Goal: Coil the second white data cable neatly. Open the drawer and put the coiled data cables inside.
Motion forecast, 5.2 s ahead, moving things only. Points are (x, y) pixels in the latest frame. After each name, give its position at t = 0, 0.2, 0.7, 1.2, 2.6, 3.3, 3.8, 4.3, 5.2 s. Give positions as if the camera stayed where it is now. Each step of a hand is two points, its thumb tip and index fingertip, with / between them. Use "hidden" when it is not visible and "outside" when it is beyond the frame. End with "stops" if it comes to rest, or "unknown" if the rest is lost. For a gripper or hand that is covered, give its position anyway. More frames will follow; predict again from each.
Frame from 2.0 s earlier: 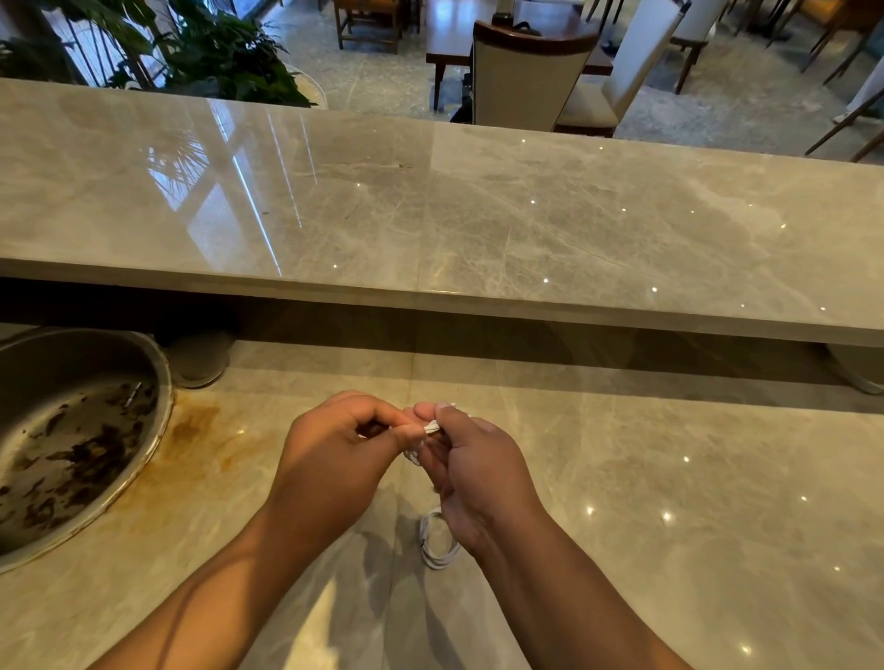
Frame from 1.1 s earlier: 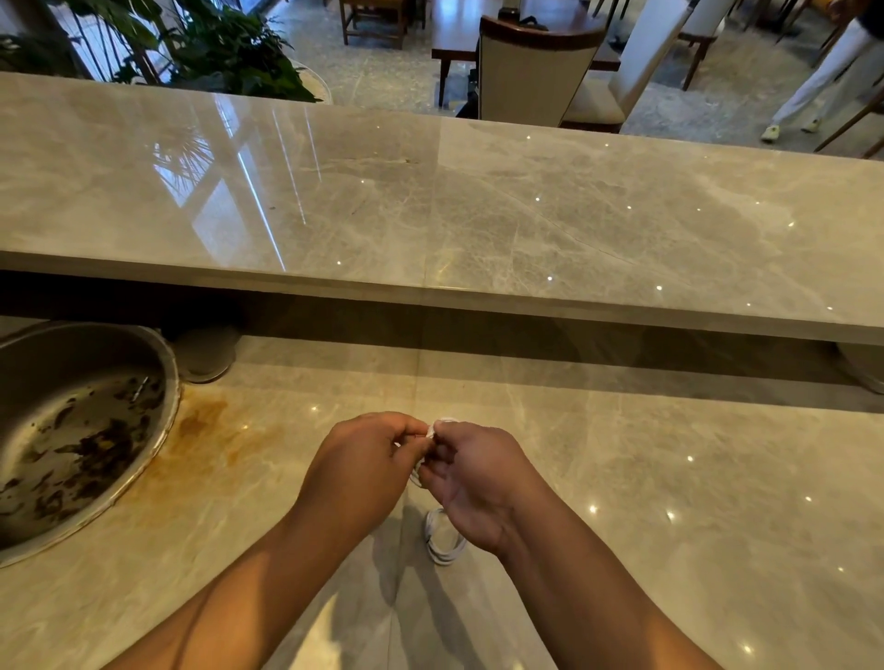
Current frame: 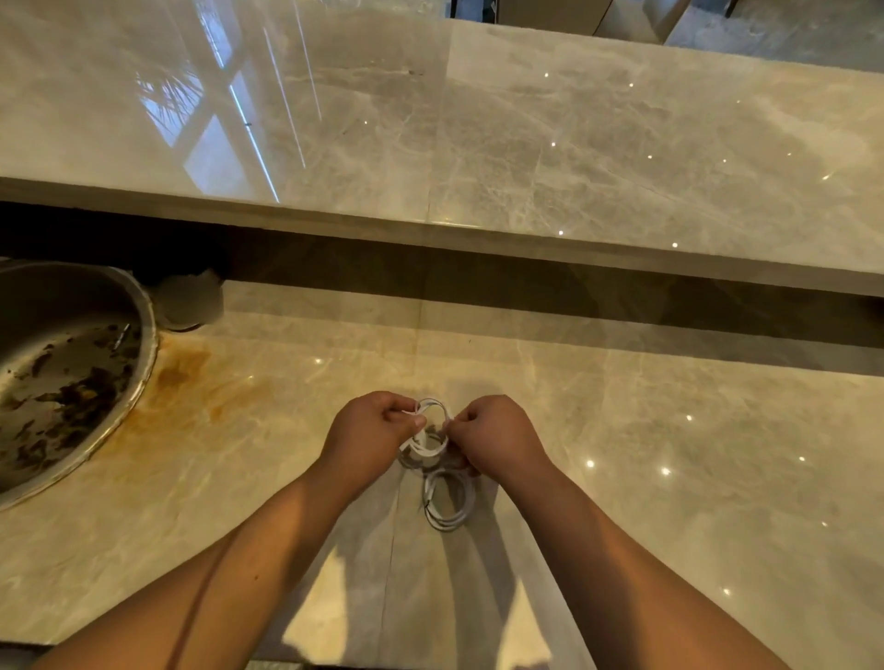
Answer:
cream drawer with wooden front: hidden hidden hidden hidden (554, 611) (548, 601) (566, 644) outside outside
left hand: (423, 417)/(417, 408) (430, 415)/(422, 407) (427, 416)/(416, 400) (417, 416)/(404, 392) (527, 669)/(517, 594) (527, 664)/(520, 591) (525, 662)/(520, 588) (527, 665)/(516, 588) (517, 657)/(507, 600)
right hand: (449, 425)/(456, 445) (455, 425)/(466, 443) (453, 423)/(465, 434) (465, 413)/(475, 400) outside (591, 668)/outside outside outside outside

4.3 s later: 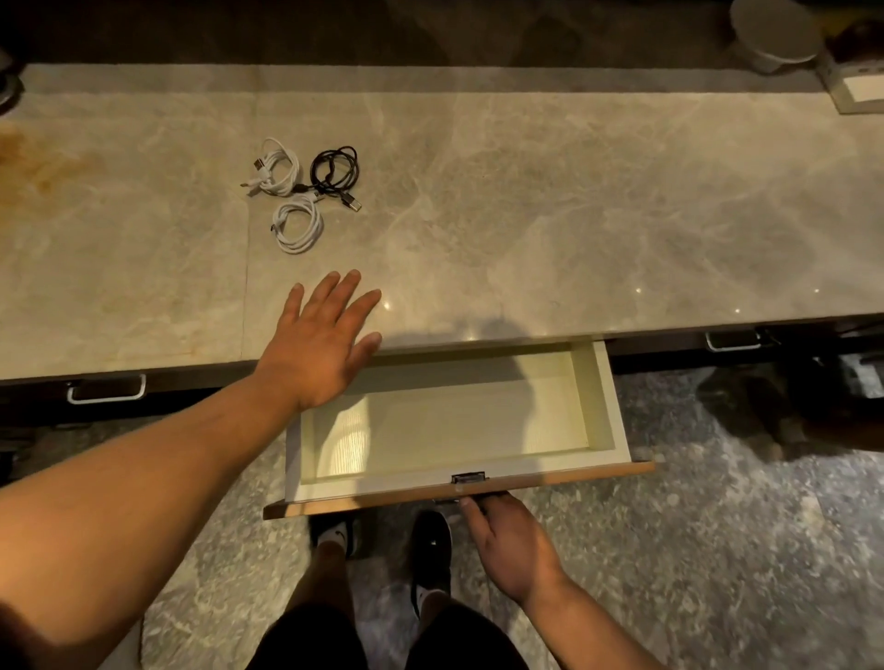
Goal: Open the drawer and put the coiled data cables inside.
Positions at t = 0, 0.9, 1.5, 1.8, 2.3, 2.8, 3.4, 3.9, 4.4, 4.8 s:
white data cable: (297, 224) (297, 224) (297, 224) (297, 226) (327, 316) (381, 435) (386, 429) stops
black data cable: (334, 171) (334, 171) (334, 171) (334, 171) (334, 171) (334, 171) (334, 171) (334, 171) (336, 174) (353, 206)
cream drawer with wooden front: (459, 426) (458, 444) stops
left hand: (374, 332)/(369, 289) (366, 329)/(361, 298) (252, 203)/(256, 223) (278, 208)/(273, 223) (312, 313)/(305, 322) (364, 431)/(356, 435) (370, 424)/(362, 437) (291, 257)/(296, 277) (304, 172)/(304, 181) (319, 184)/(303, 178)
right hand: (465, 493)/(460, 497) (451, 491)/(482, 518) (304, 209)/(326, 234) (317, 219)/(324, 237) (350, 311)/(349, 321) (397, 423)/(403, 428) (404, 421)/(403, 426) (370, 262)/(367, 273) (340, 164)/(361, 186) (375, 210)/(379, 219)

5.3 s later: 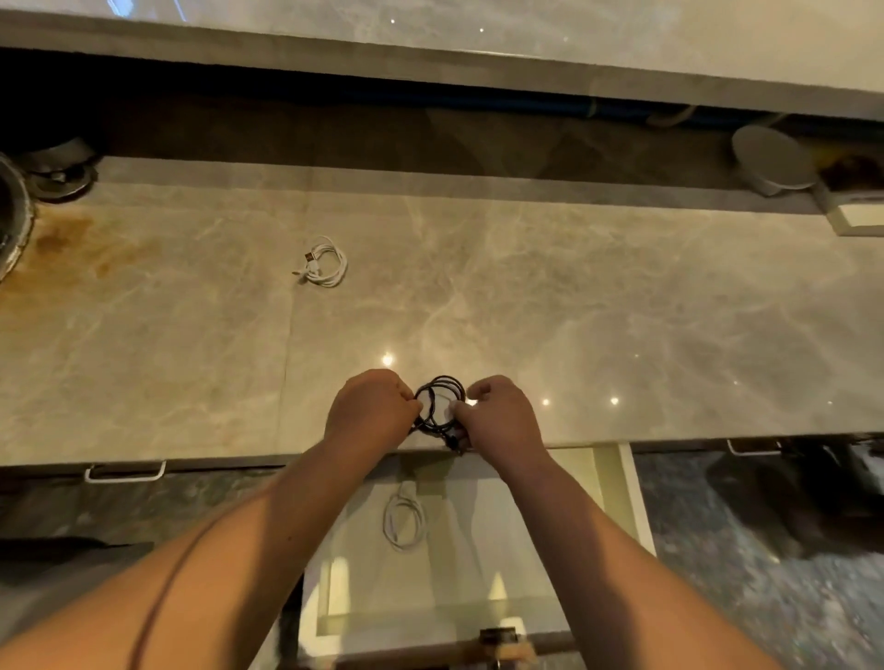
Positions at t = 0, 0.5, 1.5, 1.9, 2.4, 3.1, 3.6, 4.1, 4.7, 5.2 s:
white data cable: (325, 264) (325, 264) (325, 264) (325, 263) (384, 337) (542, 521) stops
black data cable: (439, 406) (481, 516) (470, 503) stops
cream drawer with wooden front: (472, 553) (472, 553) (472, 553) (472, 553) (472, 553) (472, 553) (472, 553) (472, 553) (472, 553) (480, 536)
left hand: (418, 403)/(414, 411) (458, 509)/(463, 515) (318, 338)/(317, 365) (301, 236)/(302, 267) (384, 334)/(374, 352) (543, 530)/(529, 520) (537, 530)/(525, 541) (505, 580)/(495, 579) (465, 663)/(449, 630) (438, 512)/(425, 463)
right hand: (454, 410)/(465, 406) (498, 516)/(505, 522) (383, 333)/(377, 346) (332, 258)/(347, 275) (414, 348)/(411, 357) (563, 522)/(563, 530) (558, 529)/(566, 538) (559, 575)/(547, 566) (531, 669)/(547, 669) (507, 656)/(508, 666)

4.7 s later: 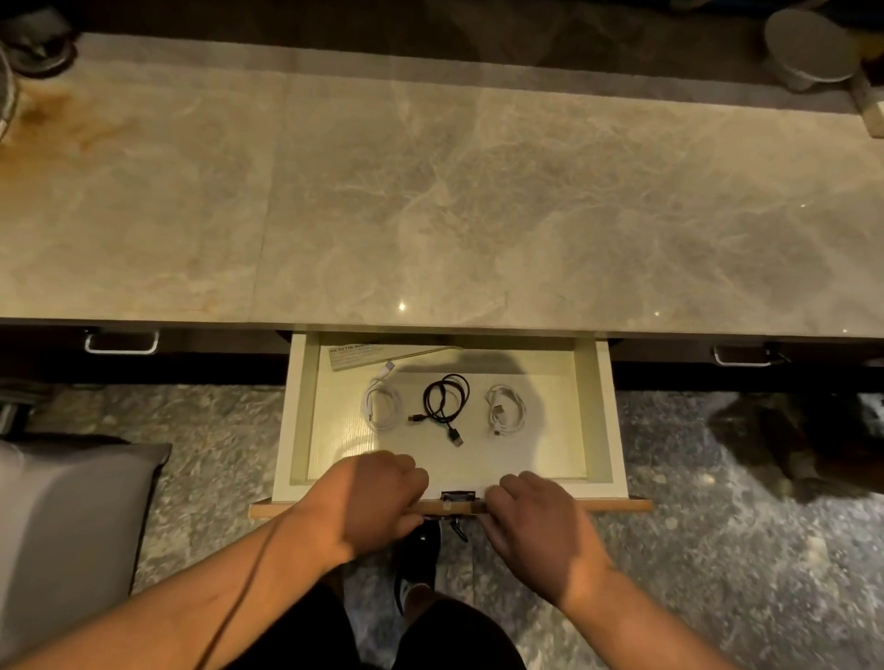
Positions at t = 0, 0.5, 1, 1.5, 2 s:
cream drawer with wooden front: (450, 423) (454, 424) (453, 401) (460, 368) (453, 357)
left hand: (421, 511)/(411, 487) (401, 378)/(392, 336) (353, 275)/(336, 237) stops
right hand: (482, 522)/(498, 524) (464, 514)/(468, 527) (461, 453)/(453, 462) (462, 372)/(452, 380) (462, 340)/(457, 352)

